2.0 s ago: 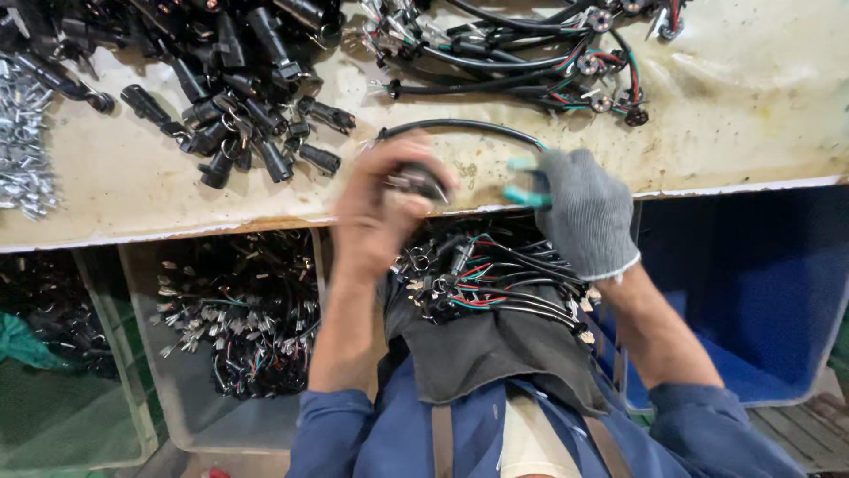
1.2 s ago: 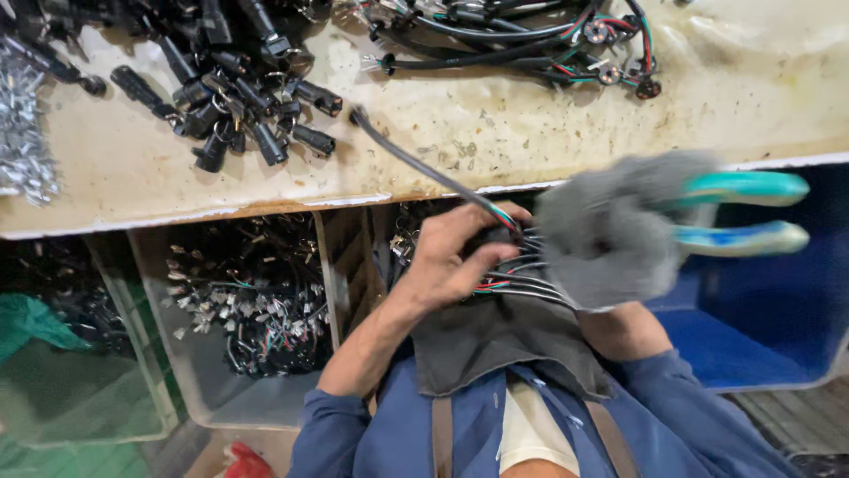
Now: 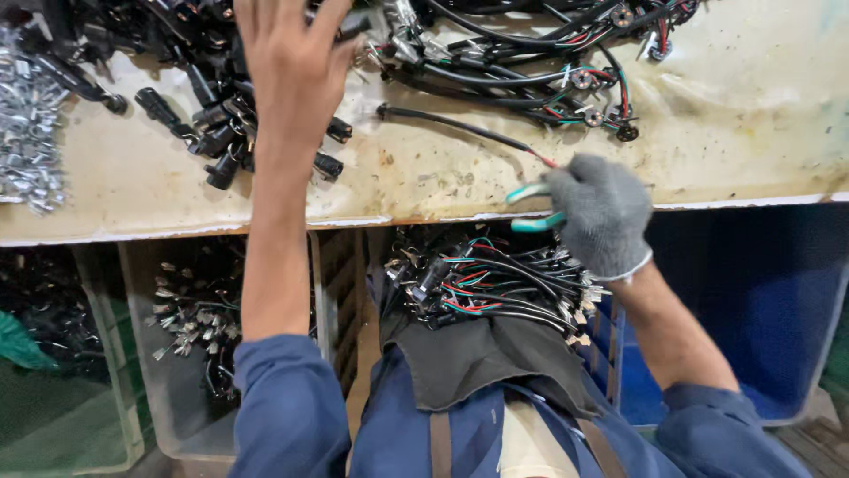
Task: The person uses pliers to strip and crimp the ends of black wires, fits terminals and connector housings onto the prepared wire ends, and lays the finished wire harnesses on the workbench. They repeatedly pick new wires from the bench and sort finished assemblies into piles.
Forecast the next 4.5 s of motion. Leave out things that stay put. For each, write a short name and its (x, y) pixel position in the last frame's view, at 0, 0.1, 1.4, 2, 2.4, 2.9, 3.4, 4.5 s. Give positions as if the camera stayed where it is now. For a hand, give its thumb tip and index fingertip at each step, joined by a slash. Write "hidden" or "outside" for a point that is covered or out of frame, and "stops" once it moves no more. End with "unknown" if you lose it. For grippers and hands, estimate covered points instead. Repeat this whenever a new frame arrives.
teal-handled pliers: (539, 208) (535, 217) (618, 152) (626, 162) (569, 87) (501, 170) (500, 305) (626, 114)
black sleeved cable: (467, 127) (467, 137) (447, 181) (429, 172) hidden hidden hidden hidden
black key switch barrel: (348, 27) (335, 70) (489, 276) (490, 255) hidden hidden hidden hidden
black sleeved cable: hidden hidden hidden hidden hidden (447, 116) (437, 162) (515, 270)
black key switch barrel: (326, 166) (326, 166) (326, 166) (326, 166) (326, 166) (395, 186) (474, 241) (433, 262)
left hand: (345, 38)/(336, 12) (364, 93)/(335, 60) (510, 297)/(492, 195) (505, 277)/(496, 185) (378, 226)/(394, 191) (379, 197)/(399, 148) (469, 243)/(485, 231) (456, 304)/(463, 260)
right hand: (555, 194)/(550, 182) (552, 210)/(541, 195) (563, 198)/(567, 197) (541, 200)/(544, 209) (586, 87)/(587, 73) (518, 184)/(526, 167) (500, 267)/(498, 257) (607, 110)/(625, 107)

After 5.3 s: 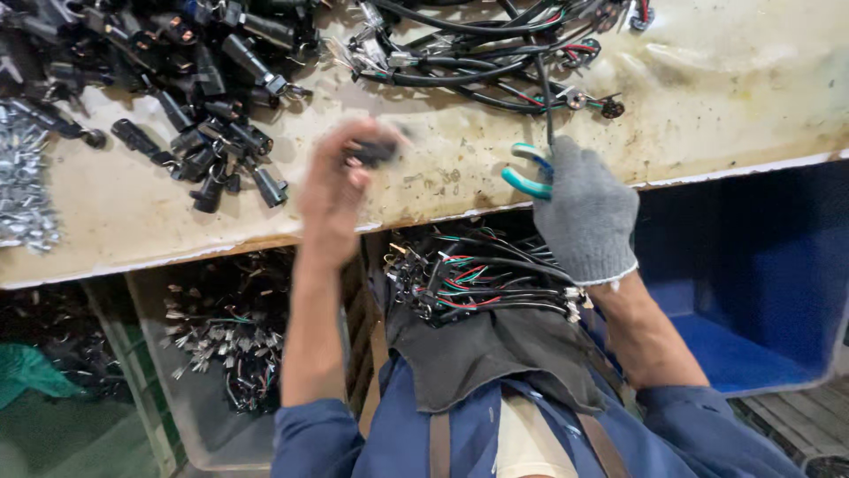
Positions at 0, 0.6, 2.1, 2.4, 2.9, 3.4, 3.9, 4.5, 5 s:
teal-handled pliers: (533, 173) (535, 244) (646, 61) (544, 64) (538, 189) (521, 197) (592, 193) (535, 232) (616, 165)
black sleeved cable: (545, 93) (521, 124) (546, 278) hidden hidden hidden hidden hidden hidden
black key switch barrel: (373, 150) (478, 241) hidden hidden hidden hidden hidden hidden hidden
black sleeved cable: hidden hidden hidden hidden (456, 108) (449, 159) (424, 166) (389, 176) (418, 210)
black key switch barrel: hidden hidden hidden hidden hidden hidden (456, 252) (461, 251) (478, 277)
left hand: (369, 167)/(370, 127) (485, 235)/(501, 219) (445, 334)/(488, 293) (449, 364)/(470, 345) (233, 69)/(249, 28) (486, 329)/(499, 315) (473, 275)/(472, 237) (481, 262)/(473, 227) (494, 294)/(486, 218)
right hand: (548, 176)/(562, 158) (507, 235)/(505, 215) (619, 52)/(621, 31) (555, 46)/(564, 38) (549, 193)/(543, 160) (539, 205)/(530, 169) (539, 206)/(553, 190) (498, 230)/(504, 209) (516, 214)/(518, 187)

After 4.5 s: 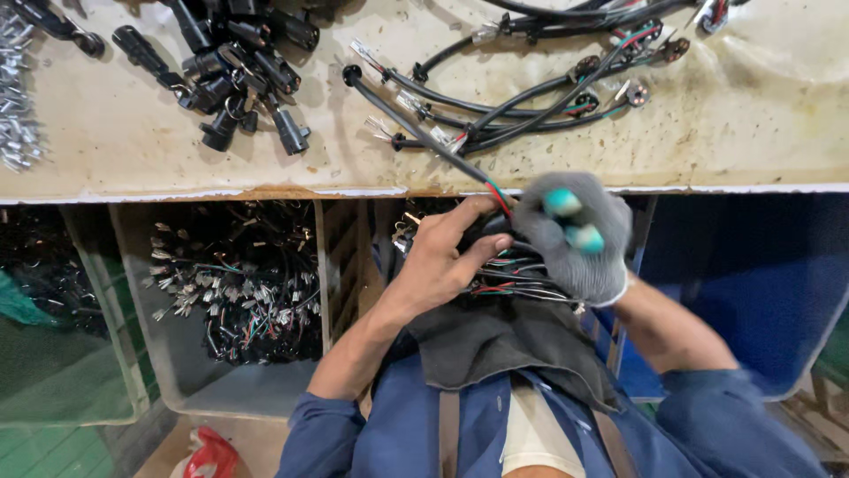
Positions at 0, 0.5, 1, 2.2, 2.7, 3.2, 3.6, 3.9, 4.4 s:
teal-handled pliers: (573, 220) (687, 162) (602, 33) (609, 126) (717, 132) (729, 231) (731, 181) (577, 136) (560, 147)
black sleeved cable: (424, 137) (452, 179) hidden hidden hidden hidden hidden hidden hidden
black key switch barrel: (488, 228) (501, 258) hidden hidden hidden hidden hidden hidden hidden
black sleeved cable: hidden hidden hidden (517, 78) (574, 64) (440, 172) (463, 188) (541, 301) hidden
black key switch barrel: (289, 131) (289, 131) hidden (442, 223) (510, 222) (511, 234) (521, 255) hidden hidden
black sleeved cable: hidden hidden hidden (498, 134) (498, 134) (498, 134) (498, 134) (498, 134) (469, 128)
left hand: (508, 243)/(505, 205) (514, 278)/(519, 198) (340, 150)/(277, 89) (442, 209)/(453, 216) (523, 233)/(531, 206) (531, 243)/(533, 211) (536, 271)/(530, 204) (485, 308)/(492, 267) (280, 19)/outside
right hand: (533, 212)/(544, 191) (565, 199)/(570, 170) (631, 31)/(625, 22) (622, 140)/(635, 114) (655, 136)/(672, 123) (598, 229)/(602, 225) (591, 206)/(601, 187) (592, 122)/(574, 90) (569, 153)/(573, 127)

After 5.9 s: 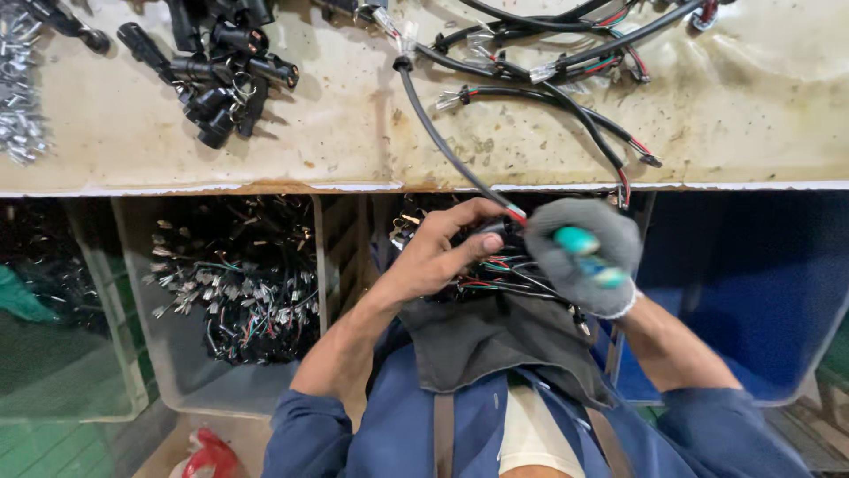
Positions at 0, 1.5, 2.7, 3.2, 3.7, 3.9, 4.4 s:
teal-handled pliers: (589, 256) (688, 109) (567, 140) (555, 230) (757, 246) (698, 185) (681, 178)
black sleeved cable: hidden hidden (527, 45) (439, 124) (443, 141) (454, 134) hidden
black key switch barrel: hidden (385, 68) (411, 159) (487, 220) (492, 235) (491, 242) (477, 295)
left hand: (501, 248)/(515, 219) (403, 68)/(394, 26) (422, 163)/(428, 141) (502, 228)/(506, 193) (501, 248)/(511, 220) (512, 254)/(516, 215) (399, 276)/(408, 244)
right hand: (534, 230)/(537, 225) (610, 135)/(620, 124) (586, 141)/(591, 125) (516, 235)/(511, 220) (623, 240)/(620, 245) (613, 208)/(608, 218) (652, 167)/(659, 166)

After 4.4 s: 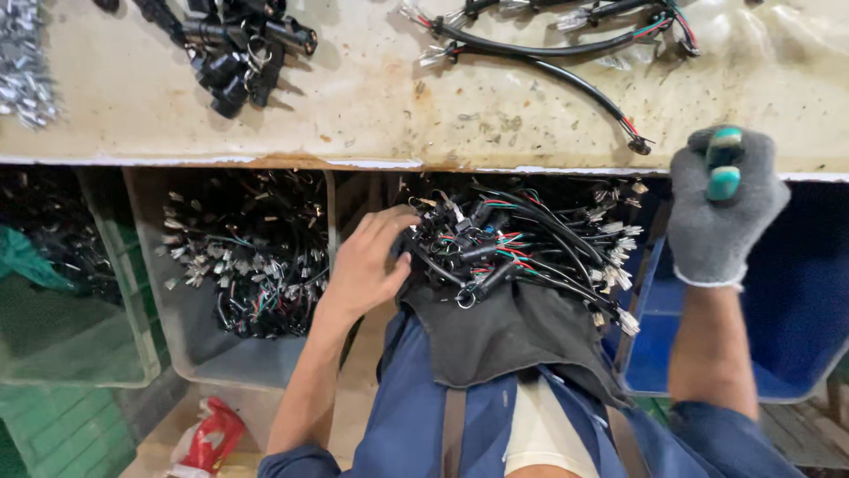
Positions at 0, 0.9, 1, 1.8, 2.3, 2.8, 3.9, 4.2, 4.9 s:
teal-handled pliers: (723, 162) (592, 182) (589, 154) (595, 106) (607, 171) (662, 134) (639, 151) (542, 277) (746, 214)
black sleeved cable: hidden hidden hidden outside (573, 33) (647, 4) (590, 26) (494, 90) (494, 113)
black key switch barrel: hidden hidden hidden hidden (470, 154) (503, 179) (511, 186) (506, 204) (522, 228)
left hand: (413, 256)/(424, 224) (402, 98)/(374, 54) (427, 144)/(396, 97) (297, 40)/(312, 8) (460, 168)/(482, 156) (499, 192)/(519, 168) (518, 194)/(532, 173) (528, 213)/(542, 192) (540, 237)/(543, 177)
right hand: (691, 149)/(699, 148) (590, 164)/(601, 146) (560, 133)/(570, 123) (581, 134)/(619, 98) (619, 150)/(636, 134) (630, 125)/(667, 109) (621, 154)/(633, 128) (542, 231)/(534, 214) (656, 196)/(645, 204)

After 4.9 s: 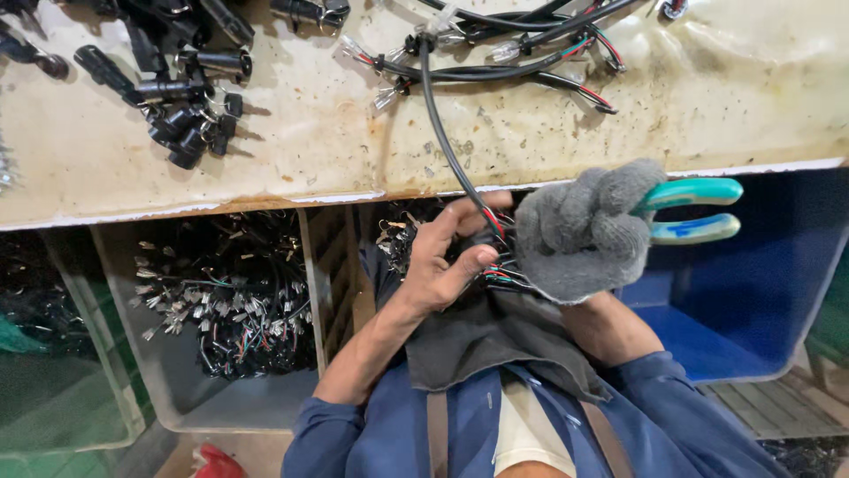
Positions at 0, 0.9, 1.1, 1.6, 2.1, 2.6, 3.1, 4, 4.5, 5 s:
teal-handled pliers: (679, 212) (492, 170) (534, 148) (509, 284) (681, 218) (581, 110) (576, 127) (749, 234) (602, 55) (533, 154)
black sleeved cable: hidden (419, 117) (447, 88) (401, 140) (414, 162) (518, 293) hidden hidden hidden hidden
black key switch barrel: (297, 9) (299, 29) (324, 120) (453, 234) (469, 242) hidden hidden hidden hidden hidden
black sleeved cable: hidden (503, 68) (503, 68) (503, 68) (503, 68) (485, 63) (509, 67) (425, 173) (532, 285) hidden
black key switch barrel: hidden hidden hidden hidden hidden hidden (221, 74) (490, 246) hidden hidden
black key switch barrel: hidden hidden hidden (188, 144) (188, 144) (188, 144) (188, 144) (188, 144) (188, 144) (201, 127)
left hand: (500, 251)/(496, 194) (306, 37)/(286, 12) (349, 141)/(318, 94) (478, 232)/(486, 205) (485, 255)/(488, 221) (436, 293)/(458, 242) (261, 84)/(226, 40) (504, 254)/(502, 220) (470, 297)/(485, 238) (210, 148)/(179, 120)
right hand: (598, 203)/(591, 211) (518, 171)/(518, 137) (524, 146)/(522, 106) (492, 238)/(487, 230) (558, 215)/(560, 200) (596, 108)/(601, 97) (583, 134)/(595, 118) (604, 214)/(592, 213) (606, 61)/(634, 45) (538, 151)/(555, 137)

